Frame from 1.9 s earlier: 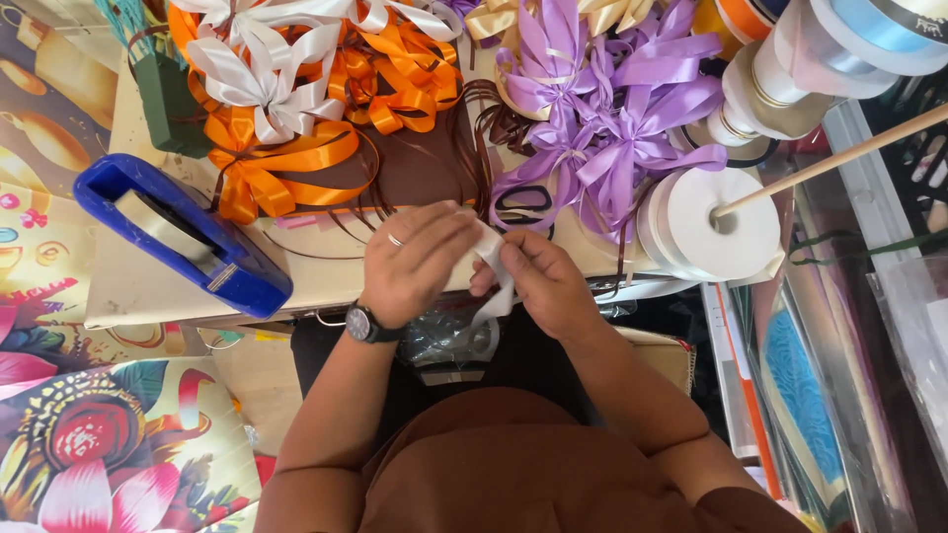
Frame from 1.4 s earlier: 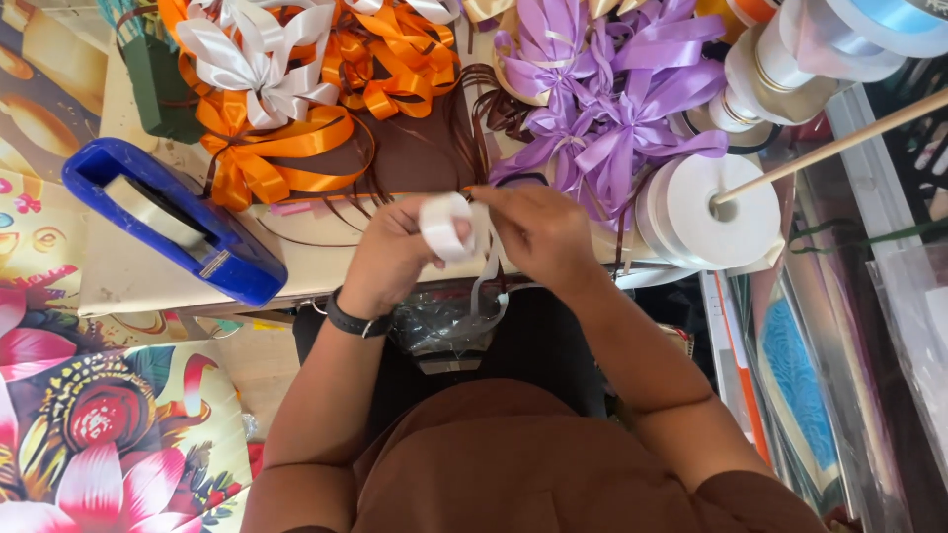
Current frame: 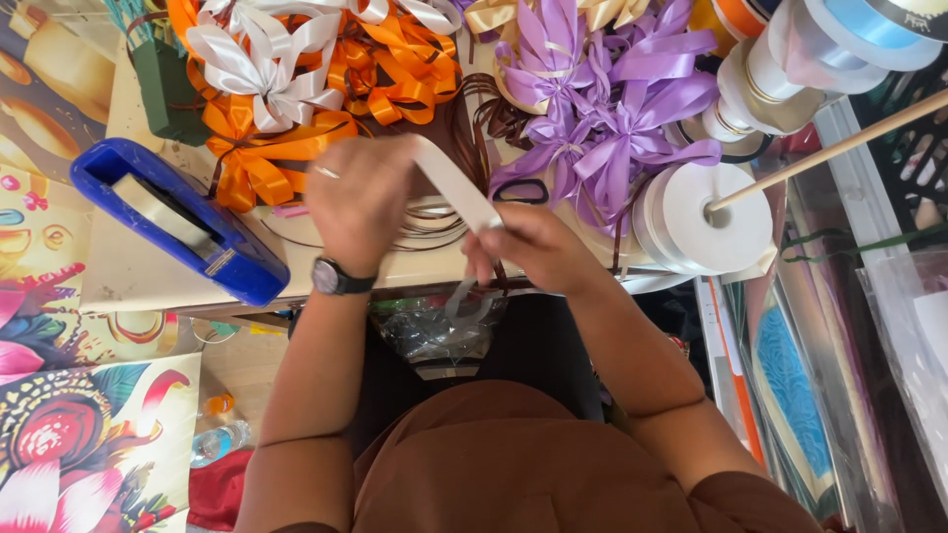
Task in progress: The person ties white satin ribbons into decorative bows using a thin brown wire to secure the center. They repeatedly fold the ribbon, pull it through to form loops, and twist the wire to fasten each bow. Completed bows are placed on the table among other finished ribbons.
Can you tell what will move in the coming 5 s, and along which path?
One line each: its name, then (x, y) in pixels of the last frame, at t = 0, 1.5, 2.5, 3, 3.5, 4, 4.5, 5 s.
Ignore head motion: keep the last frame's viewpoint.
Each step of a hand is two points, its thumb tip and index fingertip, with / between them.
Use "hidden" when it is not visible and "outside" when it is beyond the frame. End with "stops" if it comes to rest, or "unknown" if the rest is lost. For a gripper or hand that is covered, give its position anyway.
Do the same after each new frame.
white satin ribbon bow: (456, 190) (463, 226) (508, 214) (481, 177) (459, 203) (470, 226) (372, 163) (456, 204)
left hand: (404, 154)/(419, 142) (476, 212)/(468, 200) (366, 203)/(358, 206) (407, 172)/(404, 174) (473, 215)/(467, 209) (484, 236)/(478, 229) (392, 166)/(389, 173) (472, 214)/(463, 208)
right hand: (483, 238)/(465, 256) (480, 202)/(479, 182) (678, 159)/(650, 139) (555, 181)/(535, 172) (476, 213)/(478, 198) (478, 234)/(478, 224) (480, 260)/(479, 253) (473, 196)/(483, 163)

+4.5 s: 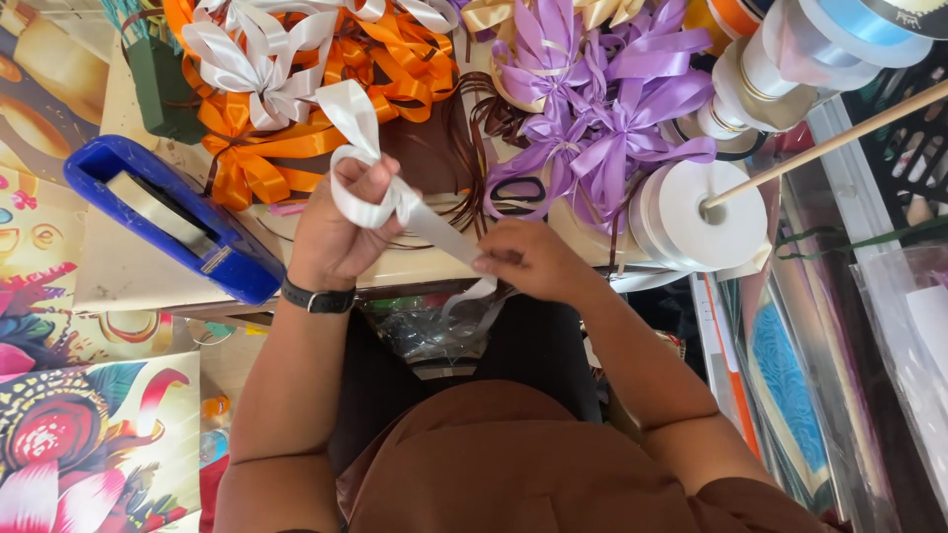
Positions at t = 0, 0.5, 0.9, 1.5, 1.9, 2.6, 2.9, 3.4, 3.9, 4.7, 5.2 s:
white satin ribbon bow: (367, 166) (451, 206) (444, 202) (453, 236) (415, 208) (401, 183) (459, 202) (431, 214) (446, 225) (407, 193) (476, 217)
left hand: (387, 169)/(384, 176) (467, 216)/(458, 210) (455, 208)/(445, 207) (472, 244)/(462, 237) (392, 222)/(389, 225) (375, 182)/(373, 187) (462, 236)/(459, 227) (462, 232)/(450, 225) (470, 241)/(459, 230) (405, 203)/(408, 208) (479, 234)/(477, 228)
right hand: (476, 262)/(474, 255) (468, 198)/(477, 165) (467, 205)/(491, 167) (470, 242)/(488, 219) (727, 240)/(706, 217) (556, 236)/(530, 245) (497, 210)/(502, 184) (463, 232)/(459, 220) (470, 235)/(467, 229) (508, 276)/(505, 283) (536, 194)/(508, 183)

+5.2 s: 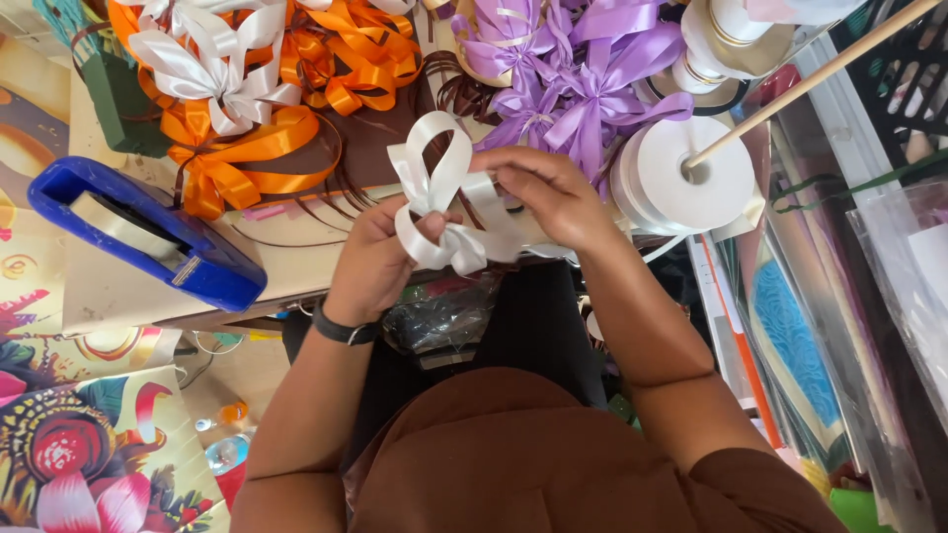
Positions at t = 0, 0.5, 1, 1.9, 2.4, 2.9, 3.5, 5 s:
white satin ribbon bow: (441, 200) (417, 172) (438, 216) (332, 225) (418, 241) (429, 255) (449, 253) (452, 250)
left hand: (446, 217)/(446, 211) (434, 188)/(429, 191) (452, 230)/(439, 225) (324, 229)/(325, 217) (407, 243)/(410, 240) (421, 258)/(421, 251) (461, 270)/(447, 266) (439, 262)/(439, 264)
right hand: (500, 170)/(470, 162) (443, 192)/(451, 157) (448, 223)/(456, 209) (855, 182)/(837, 121) (483, 345)/(449, 331) (509, 243)/(508, 240) (476, 274)/(471, 282) (636, 240)/(618, 245)

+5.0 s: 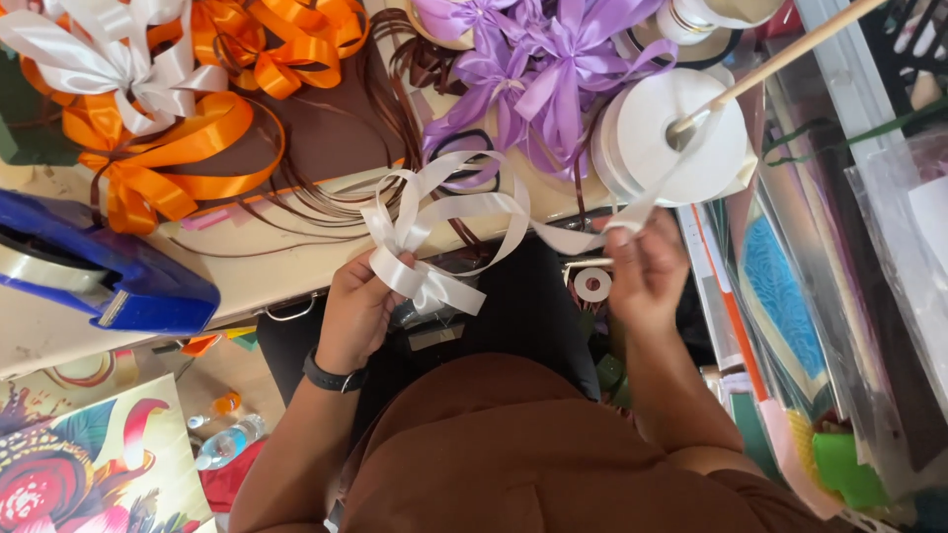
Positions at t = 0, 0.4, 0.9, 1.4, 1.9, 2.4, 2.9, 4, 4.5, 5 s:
white satin ribbon bow: (418, 249) (487, 258) (498, 254) (517, 283) (467, 293) (412, 251) (261, 199) (355, 266) (311, 251) (367, 247)
left hand: (407, 259)/(408, 259) (479, 276)/(486, 261) (486, 269)/(492, 247) (508, 303)/(516, 286) (446, 318)/(457, 295) (407, 264)/(406, 253) (274, 231)/(270, 225) (344, 283)/(345, 281) (322, 268)/(320, 285) (378, 269)/(378, 268)
right hand: (619, 228)/(600, 233) outside (710, 217)/(751, 263) outside (748, 90)/(744, 92) (596, 337)/(572, 327) (658, 99)/(682, 51) (433, 117)/(433, 129) outside (386, 282)/(376, 273)

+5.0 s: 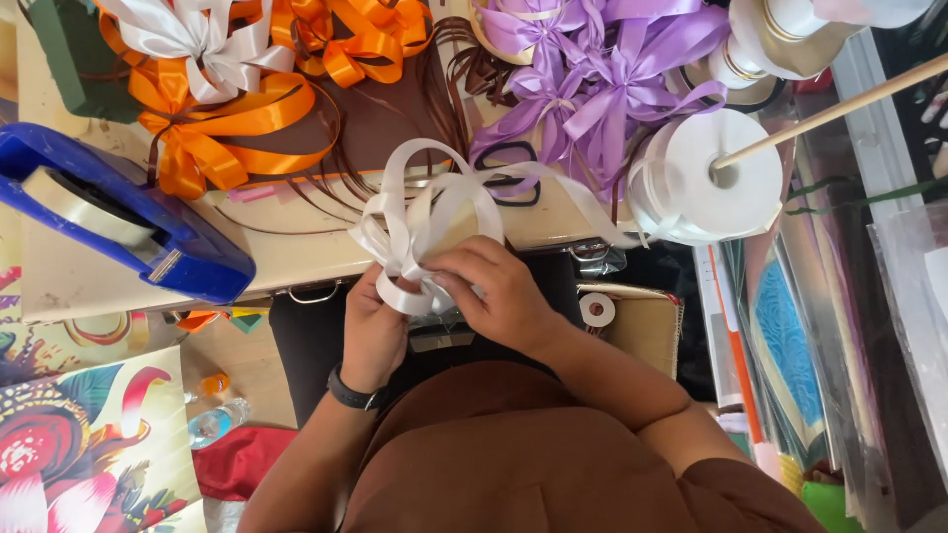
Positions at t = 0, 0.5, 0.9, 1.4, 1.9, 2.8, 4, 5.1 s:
white satin ribbon bow: (415, 240) (434, 252) (424, 255) (411, 246) (407, 251) (409, 231) (394, 240) (284, 227)
black-handled scissors: (507, 173) (507, 173) (507, 173) (507, 173) (505, 162) (619, 311) (526, 223) (548, 171)
left hand: (420, 263)/(418, 261) (447, 286)/(435, 269) (411, 273)/(410, 261) (405, 266)/(400, 266) (399, 267)/(394, 266) (399, 250)/(394, 240) (401, 268)/(391, 261) (289, 257)/(287, 252)
right hand: (432, 275)/(423, 265) (451, 270)/(474, 292) (510, 260)/(518, 267) (513, 186)/(532, 199) (514, 162)/(499, 133) (616, 351)/(612, 317) (514, 245)/(512, 263) (511, 18)/(500, 37)

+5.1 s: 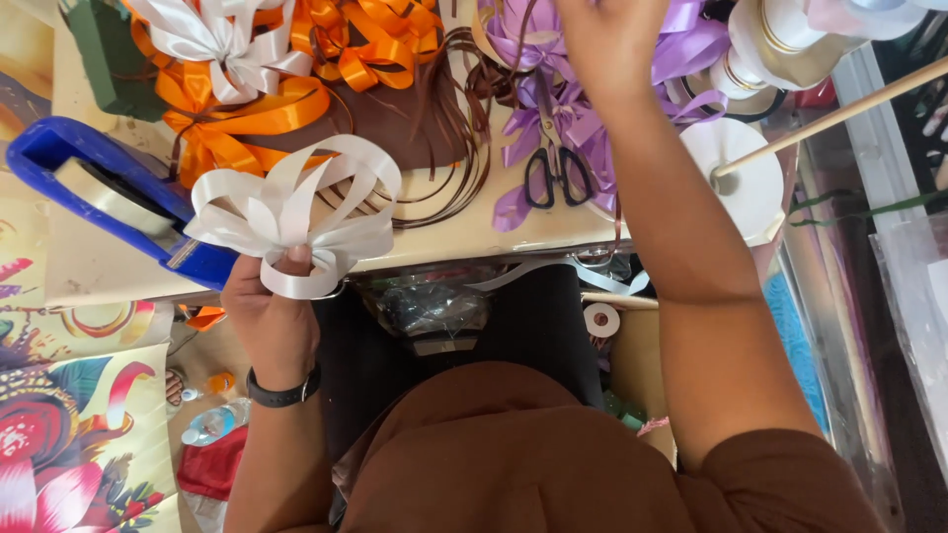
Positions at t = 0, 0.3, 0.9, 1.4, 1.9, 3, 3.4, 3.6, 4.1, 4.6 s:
white satin ribbon bow: (296, 219) (303, 216) (413, 157) (423, 154) (413, 140) (458, 197) (473, 229) (476, 249) (498, 271) (485, 303)
thin brown wire strand: (524, 33) (535, 20) outside (459, 188) (431, 240) (438, 302) (437, 255) (441, 259) (499, 255) (469, 268)
left hand: (299, 247)/(298, 244) (303, 237)/(301, 243) (413, 181)/(412, 175) (439, 183)/(435, 177) (417, 157)/(413, 147) (467, 228)/(469, 218) (484, 251)/(475, 236) (488, 257)/(487, 237) (466, 268)/(479, 274) (457, 279)/(455, 288)
right hand: (517, 26)/(506, 43) outside (547, 59)/(531, 77) (447, 248)/(449, 244) (443, 265)/(445, 173) (460, 257)/(460, 254) (505, 228)/(500, 225) (483, 241)/(497, 241) (510, 235)/(480, 208) (471, 252)/(435, 249)

